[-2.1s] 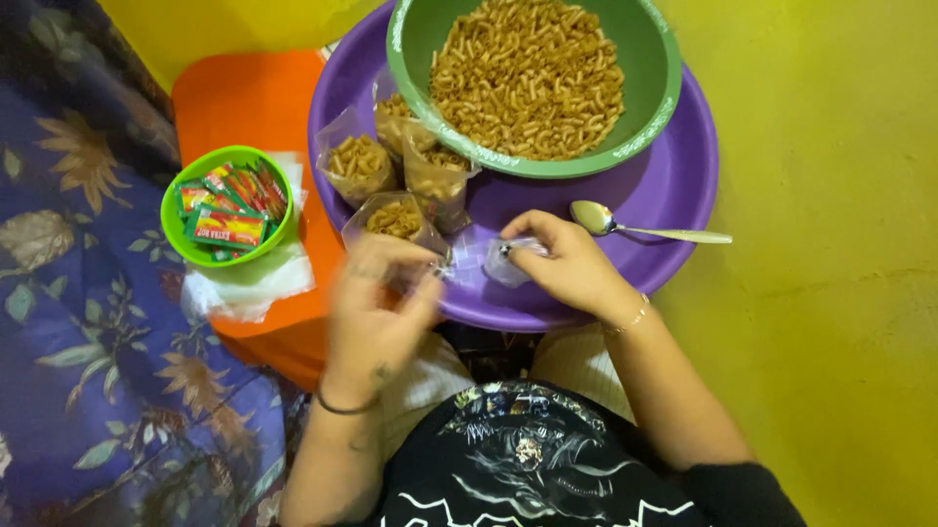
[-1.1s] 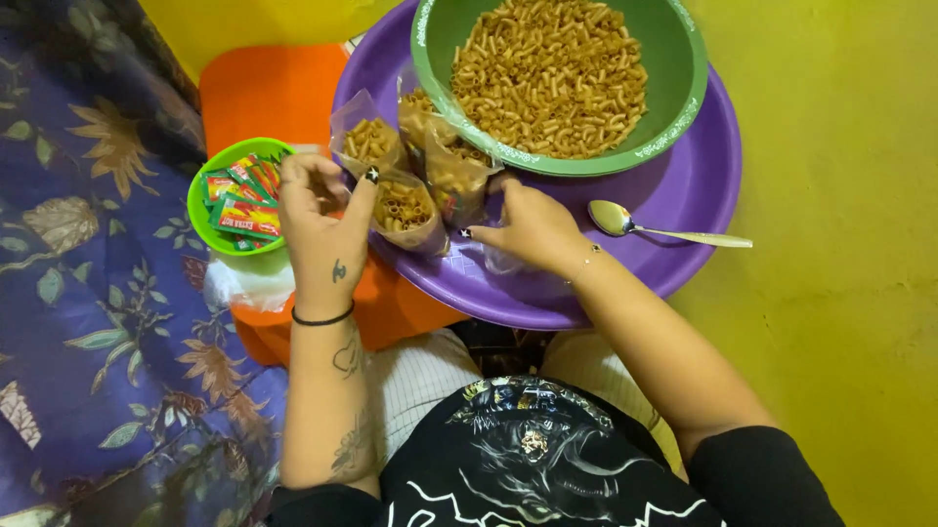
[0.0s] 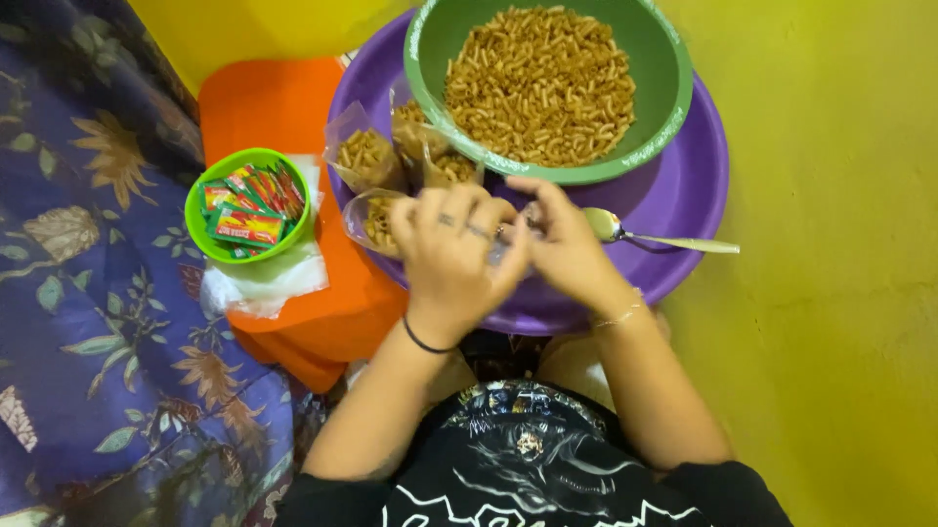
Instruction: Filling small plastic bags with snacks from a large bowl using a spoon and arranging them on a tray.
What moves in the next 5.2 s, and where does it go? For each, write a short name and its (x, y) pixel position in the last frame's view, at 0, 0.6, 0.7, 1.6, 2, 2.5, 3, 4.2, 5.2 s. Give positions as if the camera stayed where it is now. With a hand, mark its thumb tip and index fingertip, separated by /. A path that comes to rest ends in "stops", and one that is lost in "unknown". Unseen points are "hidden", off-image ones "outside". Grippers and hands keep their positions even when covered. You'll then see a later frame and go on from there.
small clear plastic bag: (516, 234) (538, 253) (537, 256) (541, 255) (559, 256) (540, 261) (544, 256) (547, 263) (545, 268)
metal spoon: (655, 240) (655, 240) (655, 240) (655, 240) (655, 240) (655, 240) (655, 240) (659, 138) (593, 134)
left hand: (521, 222)/(506, 221) (527, 258)/(504, 226) (517, 259)/(507, 227) (520, 264)/(512, 245) (527, 274)/(529, 263) (518, 266)/(535, 238) (519, 268)/(534, 233) (523, 275)/(539, 242) (523, 278)/(539, 245)
right hand: (506, 234)/(511, 185) (541, 265)/(546, 215) (555, 262)/(557, 217) (546, 262)/(562, 242) (590, 255)/(595, 239) (559, 285)/(540, 266) (699, 230)/(744, 214) (749, 108)/(725, 117) (631, 118)/(626, 115)

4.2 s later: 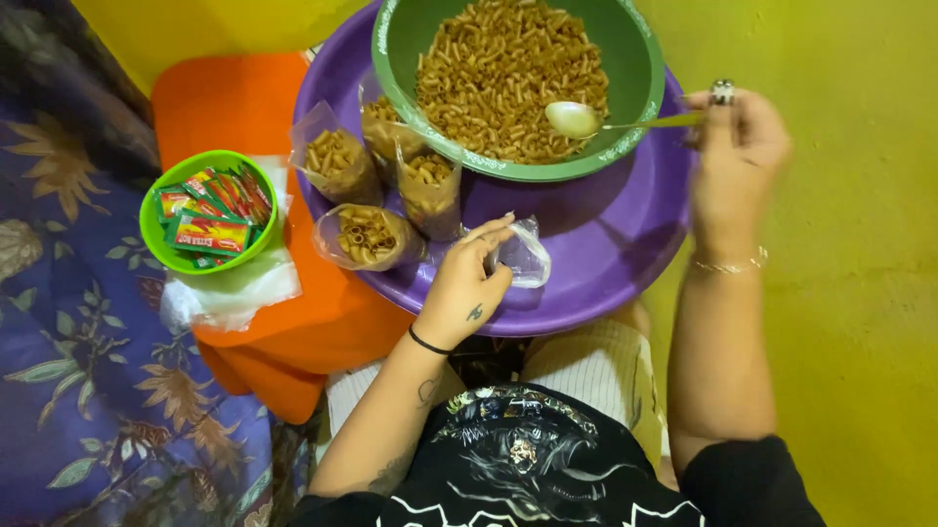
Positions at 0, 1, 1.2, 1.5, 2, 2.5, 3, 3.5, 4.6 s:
metal spoon: (630, 124) (565, 122) (604, 163) (605, 232) (542, 261) (641, 124) (525, 125) (532, 117) (556, 238)
right hand: (717, 93)/(694, 103) (602, 105)/(597, 103) (651, 146)/(648, 140) (641, 221)/(635, 215) (548, 269)/(535, 257) (693, 116)/(689, 106) (543, 124)/(540, 121) (574, 105)/(575, 99) (586, 251)/(565, 234)

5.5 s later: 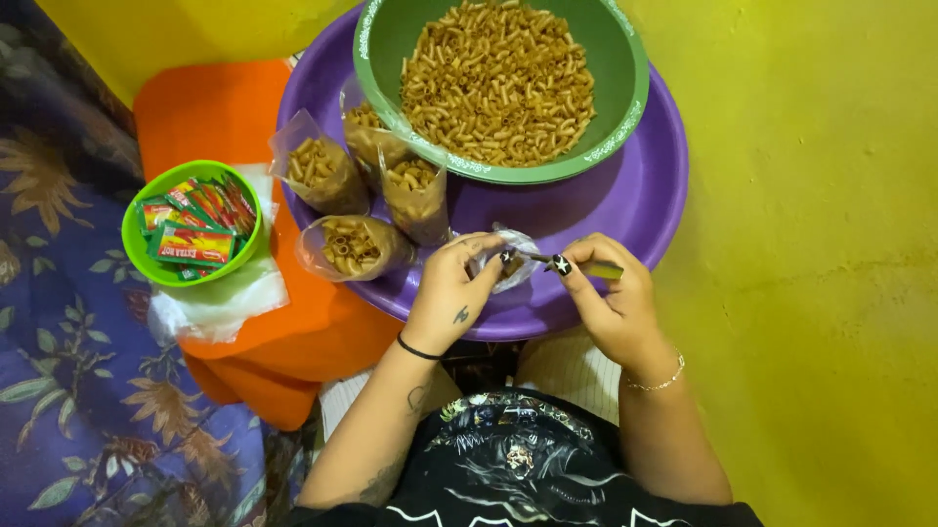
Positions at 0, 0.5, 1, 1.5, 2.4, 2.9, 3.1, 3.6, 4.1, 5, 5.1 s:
metal spoon: (544, 259) (544, 264) (555, 261) (542, 264) (550, 258) (550, 265) (549, 261) (583, 109) (514, 101) (585, 220) (573, 238)
left hand: (494, 260)/(503, 240) (481, 272)/(506, 237) (493, 273)/(488, 266) (492, 264)/(505, 249) (494, 275)/(509, 259) (482, 269)/(508, 236) (486, 269)/(512, 241) (477, 262)/(496, 229) stops
right hand: (564, 262)/(565, 273) (566, 264)/(567, 274) (580, 261)/(577, 271) (563, 265)/(561, 275) (572, 255)/(573, 263) (571, 266)/(568, 276) (575, 262)/(573, 270) (628, 83)/(619, 88) (532, 77)/(525, 82) (632, 182)/(612, 189) (616, 204)/(600, 209)

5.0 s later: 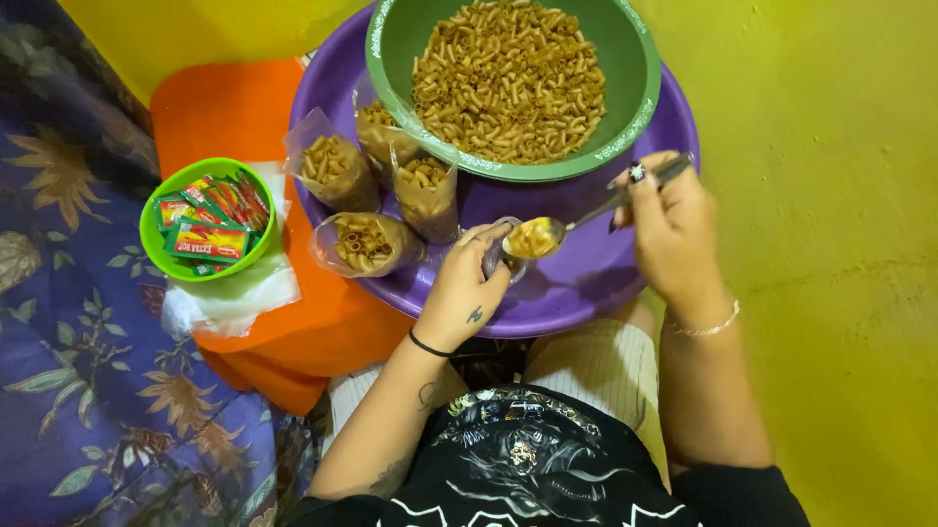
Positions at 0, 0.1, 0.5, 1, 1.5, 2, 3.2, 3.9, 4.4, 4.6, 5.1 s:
metal spoon: (595, 212) (583, 230) (541, 247) (551, 246) (551, 259) (559, 244) (560, 245) (557, 246) (555, 252) (590, 232) (570, 116)
left hand: (501, 265)/(511, 226) (500, 266)/(508, 226) (495, 265)/(507, 223) (487, 270)/(499, 230) (488, 263)/(485, 257) (484, 254)/(503, 224) (481, 260)/(509, 226) (483, 264)/(507, 221) stops
right hand: (642, 174)/(623, 181) (626, 196)/(611, 202) (549, 246)/(536, 236) (574, 246)/(564, 251) (578, 256)/(560, 257) (592, 242)/(574, 242) (590, 241)/(574, 240) (588, 245)/(571, 242) (578, 250)/(563, 248) (624, 230)/(614, 221) (586, 104)/(583, 99)

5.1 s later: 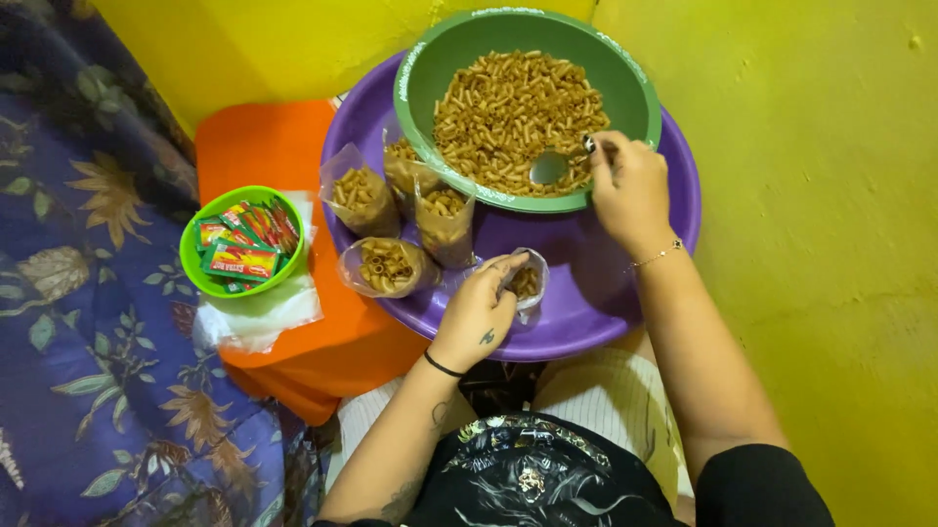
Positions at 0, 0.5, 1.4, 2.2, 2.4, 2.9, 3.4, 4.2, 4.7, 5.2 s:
metal spoon: (580, 158) (560, 170) (607, 217) (556, 262) (558, 265) (565, 257) (563, 263) (570, 263) stops
left hand: (503, 293)/(527, 256) (505, 295)/(527, 258) (508, 294)/(524, 262) (502, 279)/(518, 260) (492, 277)/(519, 263) (487, 282)/(519, 258) (504, 278)/(511, 252) (487, 279)/(509, 247) (491, 283)/(521, 251) (484, 277)/(520, 256)
right hand: (596, 148)/(592, 144) (589, 150)/(571, 158) (652, 171)/(636, 186) (571, 257)/(569, 263) (566, 254)/(567, 266) (585, 245)/(578, 257) (585, 249)/(578, 262) (598, 252)/(587, 262) stops

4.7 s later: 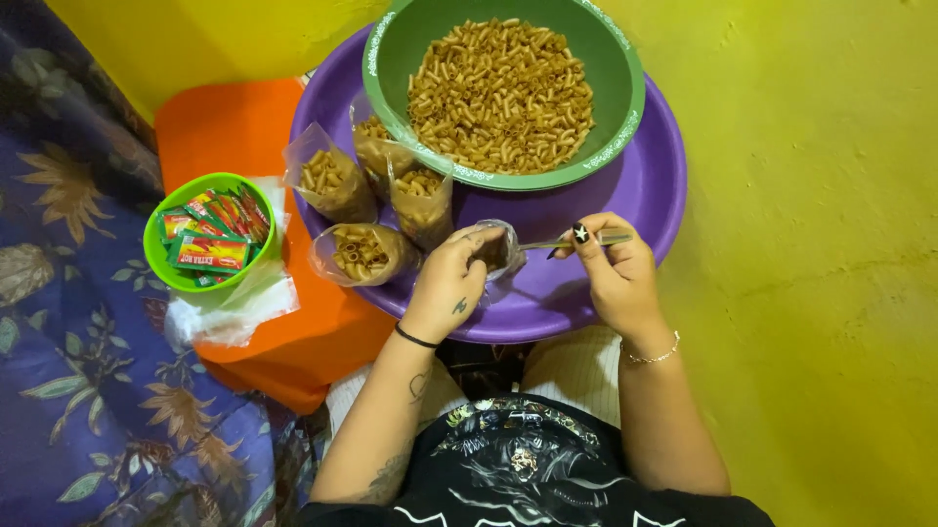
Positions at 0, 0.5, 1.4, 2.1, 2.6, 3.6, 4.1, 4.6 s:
metal spoon: (554, 244) (556, 243) (557, 120) (556, 126) (591, 213) (539, 251) (554, 248) (550, 249)
right hand: (578, 231)/(567, 240) (579, 231)/(571, 241) (576, 114)/(563, 100) (599, 100)/(595, 102) (647, 175)/(640, 175) (562, 254)/(560, 259) (572, 241)/(566, 254) (563, 243)/(558, 254)

